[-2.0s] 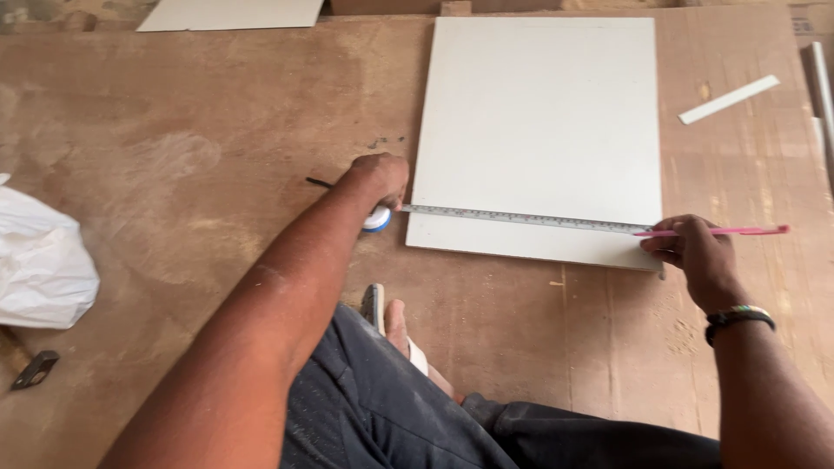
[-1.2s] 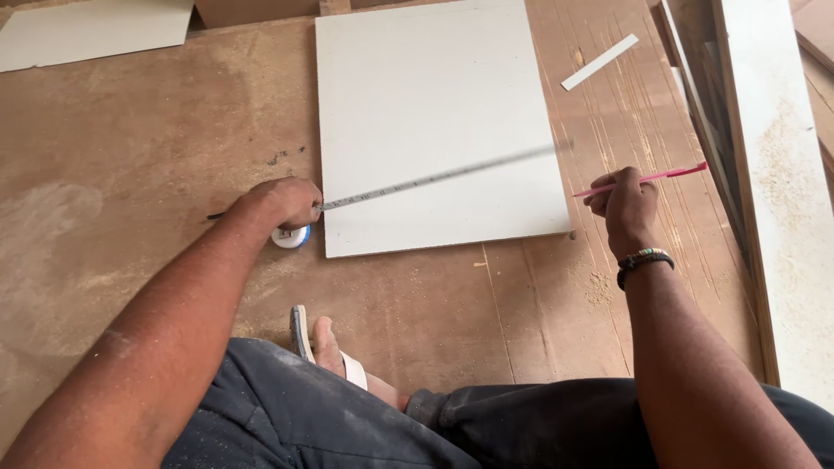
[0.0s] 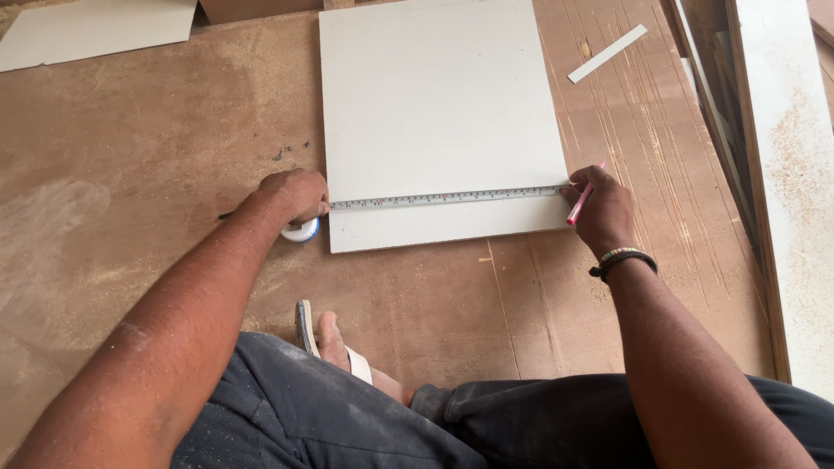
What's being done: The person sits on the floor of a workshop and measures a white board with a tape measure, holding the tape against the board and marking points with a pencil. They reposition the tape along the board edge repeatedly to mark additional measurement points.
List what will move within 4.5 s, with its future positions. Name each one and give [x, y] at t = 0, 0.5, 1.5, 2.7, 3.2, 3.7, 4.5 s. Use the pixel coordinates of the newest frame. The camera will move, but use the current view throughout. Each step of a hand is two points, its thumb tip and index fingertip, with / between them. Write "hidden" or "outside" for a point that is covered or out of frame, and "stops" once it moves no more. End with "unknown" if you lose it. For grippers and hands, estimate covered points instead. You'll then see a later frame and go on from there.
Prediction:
white and blue tape measure: [301, 229] [302, 232] [308, 233] [320, 236] [309, 239] stops
pink pen: [581, 202] [582, 203] [589, 208] [411, 219] [427, 240] [440, 247] [474, 229]
left hand: [325, 212]/[321, 211] [319, 218]/[318, 215] [323, 214]/[319, 206] [333, 220]/[321, 213] [329, 225]/[311, 210] [313, 221]/[304, 211] [308, 222]/[308, 207]
right hand: [566, 191]/[575, 183] [566, 191]/[574, 188] [576, 194]/[576, 191] [389, 204]/[386, 209] [409, 233]/[400, 229] [420, 238]/[412, 239] [454, 209]/[444, 205]

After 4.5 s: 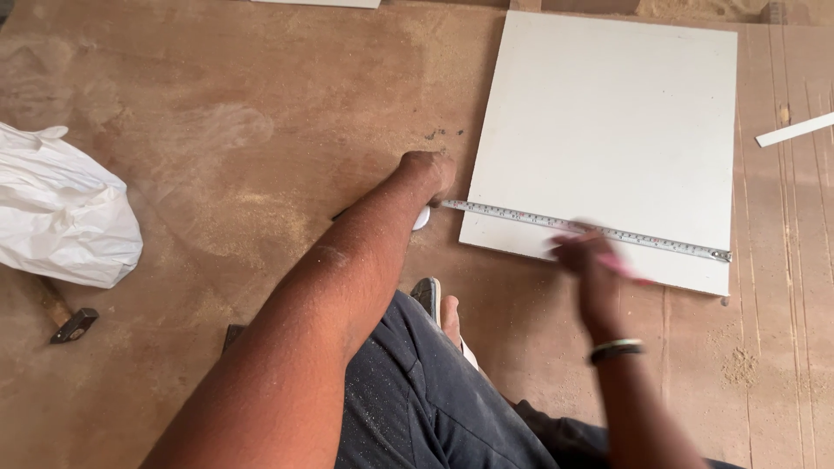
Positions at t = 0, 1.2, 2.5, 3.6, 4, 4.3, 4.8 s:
white and blue tape measure: [421, 216] [413, 211] [431, 214] [436, 218] [389, 207] [400, 209] [410, 211]
pink pen: [603, 259] [725, 262] [615, 218] [533, 229] [623, 224] [783, 223] [760, 236]
left hand: [429, 203]/[431, 188] [426, 203]/[425, 195] [440, 209]/[439, 201] [391, 215]/[391, 209] [396, 197]/[400, 197] [425, 200]/[424, 197] [434, 203]/[429, 195]
right hand: [589, 233]/[576, 225] [706, 251]/[715, 244] [594, 197]/[578, 197] [513, 225]/[506, 220] [603, 210]/[588, 209] [758, 208]/[738, 201] [724, 230]/[712, 228]

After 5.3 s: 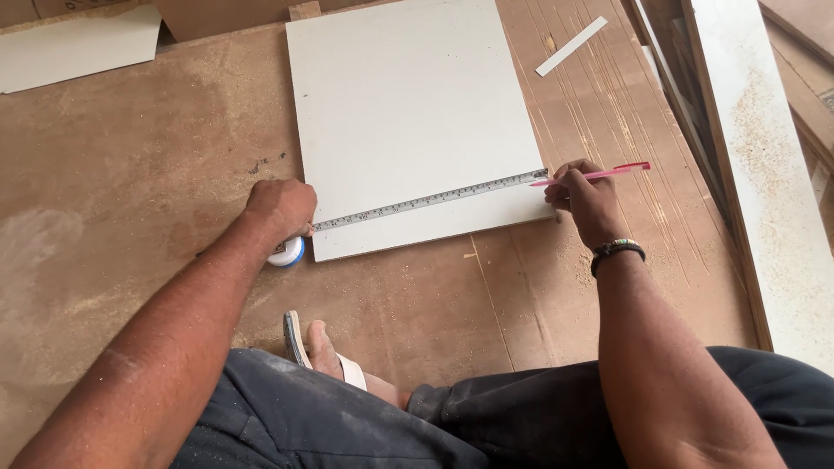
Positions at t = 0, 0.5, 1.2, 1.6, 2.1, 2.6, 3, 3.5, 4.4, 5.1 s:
pink pen: [590, 175] [577, 177] [578, 180] [586, 173] [574, 176] [571, 179] [597, 179] [590, 180] [625, 171] [628, 153]
right hand: [566, 176]/[559, 177] [553, 182]/[540, 180] [552, 187]/[539, 182] [560, 173]/[549, 174] [544, 184]/[542, 180] [540, 189]/[540, 184] [565, 180]/[566, 178] [560, 183]/[560, 180] [602, 167]/[596, 160] [598, 165]/[581, 157]

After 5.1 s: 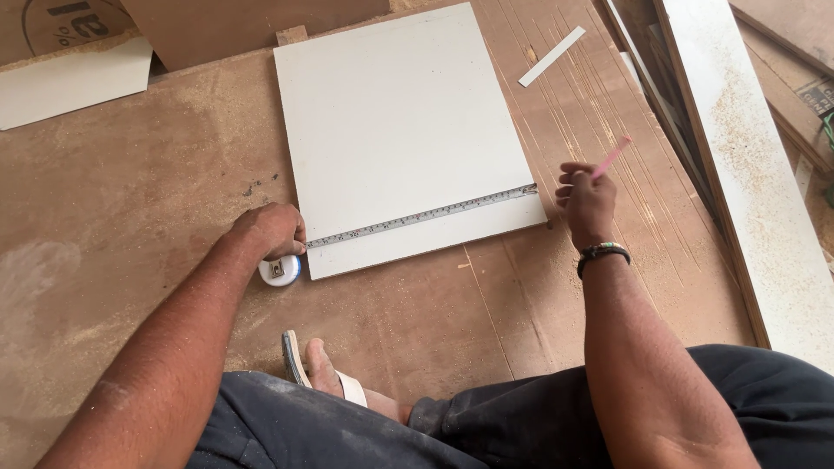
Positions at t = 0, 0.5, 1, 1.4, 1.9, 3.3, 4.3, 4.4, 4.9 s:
pink pen: [607, 160] [516, 171] [528, 167] [524, 167] [522, 170] [515, 174] [528, 181] stops
right hand: [580, 173]/[563, 167] [513, 192]/[516, 195] [519, 185]/[518, 184] [514, 184]/[518, 194] [512, 194]/[516, 194] [512, 193]/[512, 198] [526, 204]/[527, 204] stops

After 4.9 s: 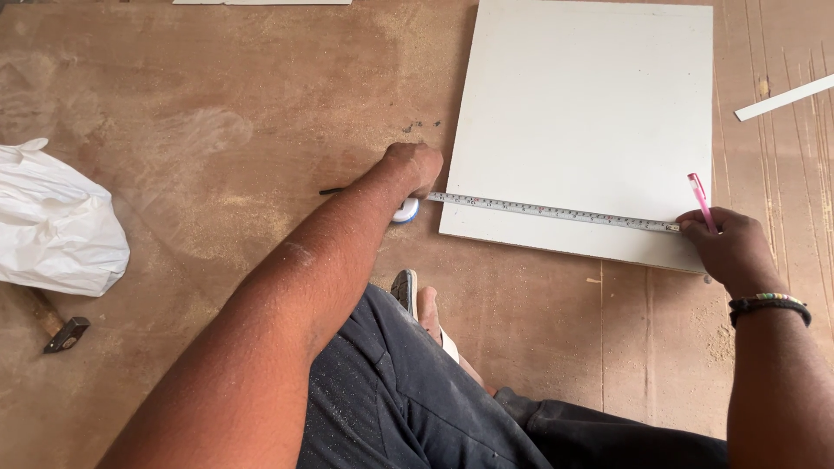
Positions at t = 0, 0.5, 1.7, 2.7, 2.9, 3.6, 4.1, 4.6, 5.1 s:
white and blue tape measure: [405, 210] [403, 211] [414, 205] [416, 201] stops
pink pen: [701, 202] [702, 203] [742, 196] [732, 200] [729, 199] [719, 194] stops
left hand: [419, 196]/[418, 184] [415, 192]/[418, 180] [437, 197]/[434, 188] [436, 193]/[433, 182] stops
right hand: [685, 226]/[684, 227] [683, 225]/[681, 227] [716, 222]/[718, 211] [702, 216]/[706, 226] [700, 216]/[706, 225] [693, 214]/[696, 221] [686, 215]/[692, 223] stops

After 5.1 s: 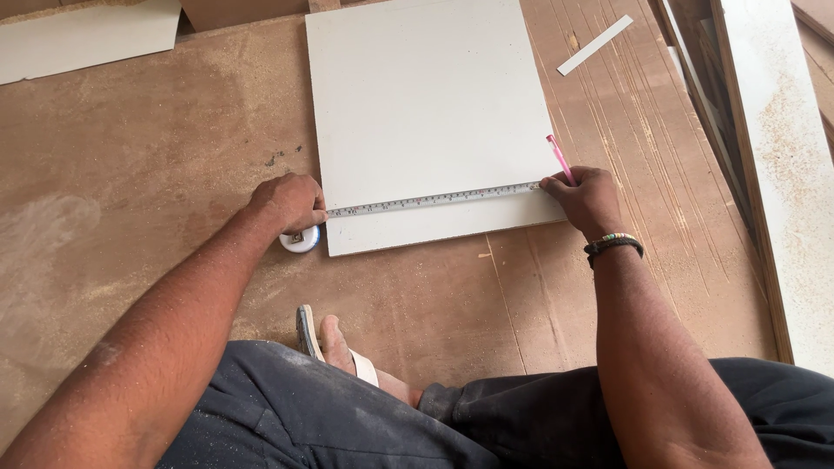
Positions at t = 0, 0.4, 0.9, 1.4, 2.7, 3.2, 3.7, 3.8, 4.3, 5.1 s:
white and blue tape measure: [300, 237] [300, 238] [299, 238] [299, 238] [317, 238] stops
pink pen: [562, 159] [562, 159] [589, 152] [587, 154] [581, 163] [627, 174] [629, 176] [631, 177] [623, 182] [613, 183]
left hand: [322, 221]/[316, 217] [324, 221]/[316, 218] [324, 222]/[316, 219] [323, 223]/[315, 219] [341, 223]/[331, 217] stops
right hand: [544, 184]/[552, 187] [547, 182]/[554, 190] [570, 171]/[569, 175] [566, 172]/[566, 173] [564, 184]/[567, 189] [628, 163]/[592, 172] [613, 168]/[594, 168] [618, 167]/[596, 168] [591, 180]/[585, 177] [576, 188]/[571, 184]

